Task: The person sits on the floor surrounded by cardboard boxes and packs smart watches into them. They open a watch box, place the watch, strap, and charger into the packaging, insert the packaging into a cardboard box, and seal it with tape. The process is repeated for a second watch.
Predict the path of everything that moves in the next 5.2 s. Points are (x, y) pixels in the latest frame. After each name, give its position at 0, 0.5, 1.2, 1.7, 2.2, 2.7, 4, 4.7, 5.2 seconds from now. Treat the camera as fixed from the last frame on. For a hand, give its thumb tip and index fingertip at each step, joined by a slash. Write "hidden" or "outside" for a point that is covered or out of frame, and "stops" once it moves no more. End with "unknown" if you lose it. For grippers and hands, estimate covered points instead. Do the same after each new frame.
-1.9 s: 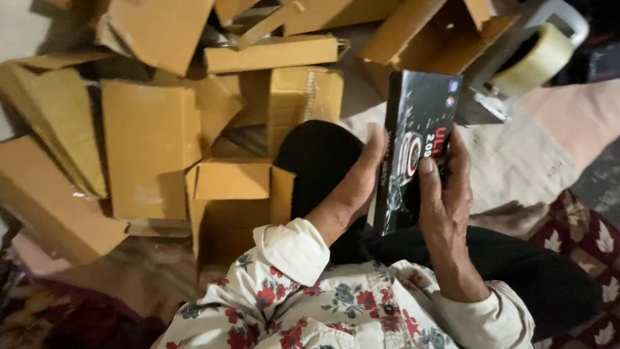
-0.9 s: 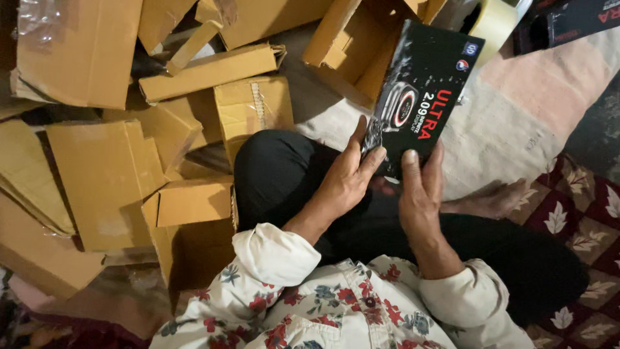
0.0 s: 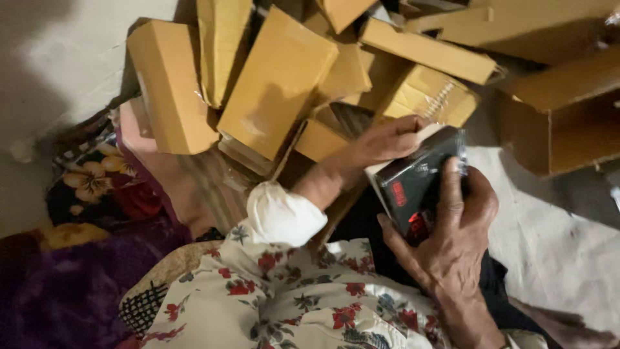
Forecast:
black ULTRA smart watch box: (418, 182) (401, 160) (405, 143) (560, 221) (520, 221) (540, 224) (503, 241) (572, 196) (553, 151)
small brown cardboard box: (567, 111) (567, 111) (567, 111) (567, 111) (567, 111) (612, 129) (576, 146) (602, 138) (588, 143)
left hand: (419, 144)/(447, 142) (341, 140)/(420, 114) (400, 143)/(424, 110) (502, 158)/(486, 109) (587, 80)/(569, 50) outside/(601, 75) (551, 121)/(605, 92) (541, 108)/(604, 73) (533, 109)/(585, 79)
right hand: (384, 227)/(451, 161) (371, 202)/(445, 148) (385, 185)/(432, 131) (601, 228)/(600, 220) (550, 229)/(564, 210) (574, 179)/(593, 170) (529, 251)/(544, 244) outside/(587, 215) (585, 155)/(573, 151)

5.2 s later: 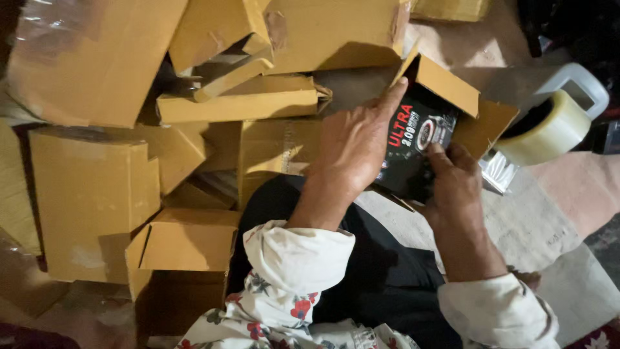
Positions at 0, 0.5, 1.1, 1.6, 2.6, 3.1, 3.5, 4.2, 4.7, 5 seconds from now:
black ULTRA smart watch box: (415, 141) (409, 136) (416, 122) (419, 134) (419, 134) (419, 134) hidden hidden hidden hidden
small brown cardboard box: (441, 121) (434, 129) (436, 128) (419, 132) (420, 121) (416, 120) (414, 120) (412, 114) (412, 97) (411, 95)
left hand: (366, 124)/(396, 78) (363, 135)/(400, 86) (366, 133)/(400, 90) (394, 133)/(434, 81) (414, 157)/(451, 93) (423, 164)/(480, 98) (448, 156)/(453, 111) (425, 188)/(460, 124) (420, 182)/(465, 114) (455, 186)/(463, 106)
right hand: (435, 143)/(427, 139) (421, 136)/(432, 127) (383, 154)/(405, 108) (416, 216)/(458, 182) (450, 207)/(482, 189) (420, 206)/(471, 176) (412, 203)/(448, 176) (517, 214)/(507, 207) (522, 193)/(515, 183) (515, 175)/(497, 172)

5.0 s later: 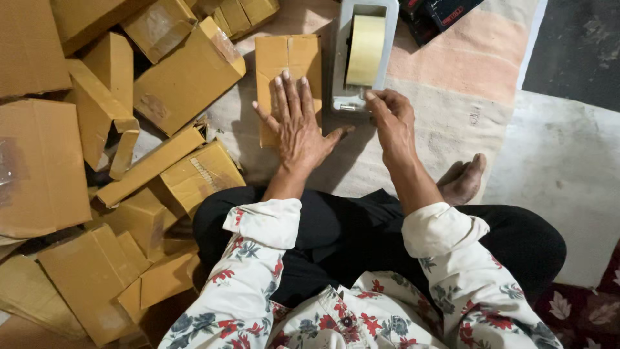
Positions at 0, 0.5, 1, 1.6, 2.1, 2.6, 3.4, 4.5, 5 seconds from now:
small brown cardboard box: (289, 91) (287, 99) (288, 91) (291, 92) (296, 89) (307, 113) (337, 141) (346, 143) (337, 155)
strip of clear tape: hidden (358, 105) (354, 125) (357, 129) (337, 162) (327, 174) (328, 141) hidden hidden
left hand: (346, 133)/(299, 79) (344, 107)/(299, 66) (335, 125)/(326, 123) (360, 129)/(329, 126) (290, 101)/(282, 68) (304, 128)/(287, 55) (313, 136)/(297, 116) (309, 112)/(295, 117) (318, 117)/(302, 94)
right hand: (368, 97)/(365, 102) (364, 98)/(368, 104) (358, 139)/(354, 145) (355, 138)/(350, 147) (342, 158)/(337, 167) (333, 163)/(330, 171) (336, 141)/(348, 149) (306, 177)/(315, 127) (351, 197)/(355, 127)

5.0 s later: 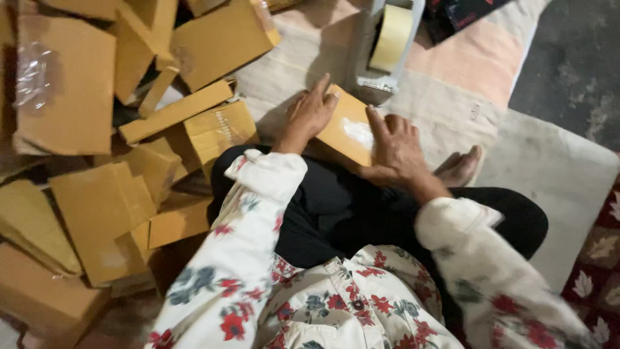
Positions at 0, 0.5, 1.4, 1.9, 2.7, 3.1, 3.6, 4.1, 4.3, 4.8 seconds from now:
small brown cardboard box: (351, 131) (342, 215) (369, 145) (360, 133) (366, 136) (322, 124) (358, 127) (398, 148) (368, 111) (337, 80)
grey tape dispenser with tape roll: (387, 43) (387, 43) (387, 43) (387, 43) (387, 43) (387, 43) (414, 29) (451, 44) (450, 35) (450, 35)
left hand: (338, 91)/(325, 69) (336, 206)/(331, 172) (344, 177)/(377, 109) (334, 166)/(357, 115) (356, 117)/(346, 102) (310, 95)/(307, 70) (369, 88)/(384, 39) (407, 113)/(403, 82) (358, 73)/(359, 34) (328, 115)/(325, 32)
right hand: (359, 173)/(373, 105) (324, 255)/(337, 183) (379, 185)/(396, 118) (372, 177)/(376, 123) (391, 115)/(394, 119) (417, 82)/(417, 77) (446, 36)/(442, 15) (512, 48)/(485, 25) (530, 74)/(516, 59) (347, 123)/(358, 61)

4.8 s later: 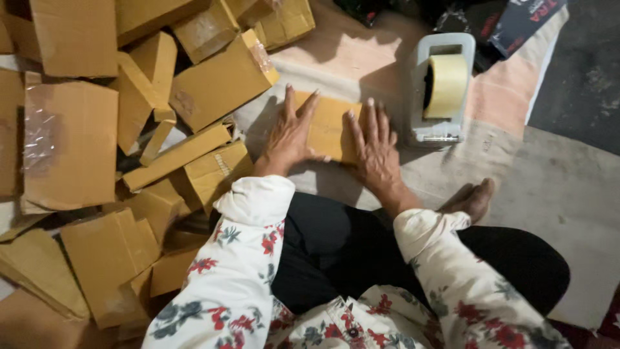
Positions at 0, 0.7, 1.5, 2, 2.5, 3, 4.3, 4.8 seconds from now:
small brown cardboard box: (331, 128) (328, 107) (333, 111) (334, 112) (335, 115) (330, 109) (338, 125) (341, 146)
left hand: (324, 161)/(316, 86) (312, 86)/(297, 83) (333, 82)/(316, 86) (331, 84)/(308, 78) (315, 151)/(317, 96) (288, 113)/(285, 103) (313, 158)/(317, 92) (333, 148)/(286, 98)
right hand: (345, 167)/(350, 111) (320, 101)/(337, 69) (340, 87)/(353, 89) (335, 109)/(353, 73) (324, 149)/(354, 87) (345, 154)/(374, 105) (346, 146)/(389, 121) (380, 136)/(380, 134)

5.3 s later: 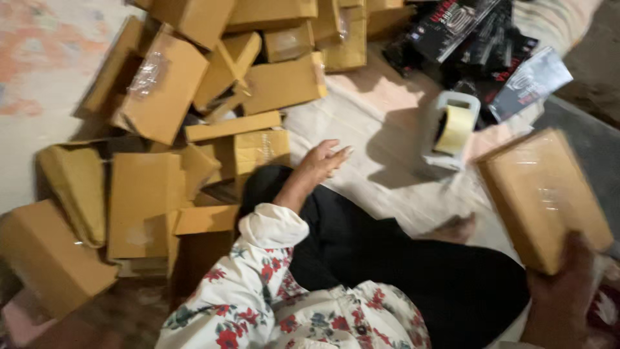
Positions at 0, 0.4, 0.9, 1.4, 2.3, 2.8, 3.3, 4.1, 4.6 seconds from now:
small brown cardboard box: (544, 199) hidden hidden hidden (587, 311) (587, 311) (587, 311) hidden hidden
open brown cardboard box: (194, 16) (194, 16) (194, 16) (194, 16) (314, 52) (365, 125) (349, 121) (341, 79) (283, 43)
left hand: (349, 151)/(342, 141) (350, 170)/(340, 157) (350, 166)/(340, 161) (348, 163)/(336, 165) (317, 102)/(308, 108) (368, 177)/(359, 139) (358, 173)/(351, 147) (358, 138)/(347, 121) (316, 90)/(293, 74)
right hand: (551, 238)/(549, 226) (568, 249)/(556, 243) (406, 189)/(402, 182) (359, 206)/(366, 196) (377, 182)/(380, 175) (384, 176)/(386, 176) (383, 175)/(386, 174) (377, 177)/(380, 176) (372, 179)/(377, 176)

